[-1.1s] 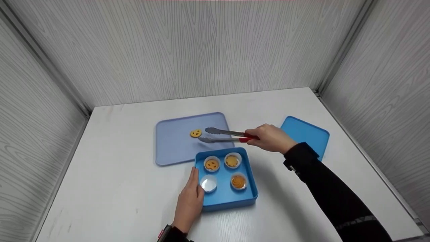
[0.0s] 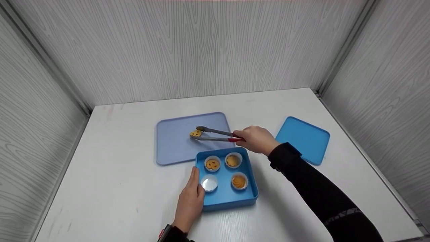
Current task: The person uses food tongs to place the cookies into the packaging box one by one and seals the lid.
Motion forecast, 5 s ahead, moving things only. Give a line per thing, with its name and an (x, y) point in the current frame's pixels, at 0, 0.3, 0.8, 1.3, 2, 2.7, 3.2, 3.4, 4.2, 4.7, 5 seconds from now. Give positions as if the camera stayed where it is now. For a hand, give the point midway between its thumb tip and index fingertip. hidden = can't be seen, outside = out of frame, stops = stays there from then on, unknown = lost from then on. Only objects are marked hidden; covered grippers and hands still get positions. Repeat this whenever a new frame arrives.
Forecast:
metal tongs with red handles: (228, 136) (228, 136) (231, 136) (241, 138) (254, 149) (256, 172) (251, 177) (251, 175) (252, 171) stops
round chocolate chip cookie: (196, 133) (197, 131) (198, 131) (205, 129) (209, 140) (210, 171) (210, 180) (212, 178) (213, 173) (214, 174) (215, 176)
right hand: (232, 138) (232, 137) (234, 136) (247, 139) (267, 151) (271, 171) (264, 176) (264, 176) (263, 170) (267, 170) (269, 173)

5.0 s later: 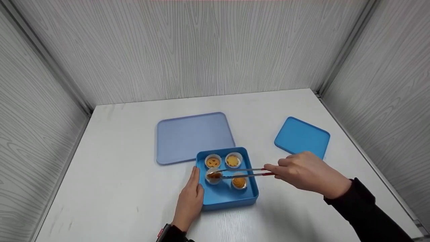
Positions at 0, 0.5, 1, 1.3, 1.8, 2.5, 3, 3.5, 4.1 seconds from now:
metal tongs with red handles: (255, 172) (254, 171) (256, 172) (258, 170) (271, 156) (276, 140) (273, 146) (267, 150) (261, 156)
right hand: (269, 172) (266, 170) (270, 170) (271, 168) (282, 156) (284, 148) (277, 151) (271, 157) (260, 160)

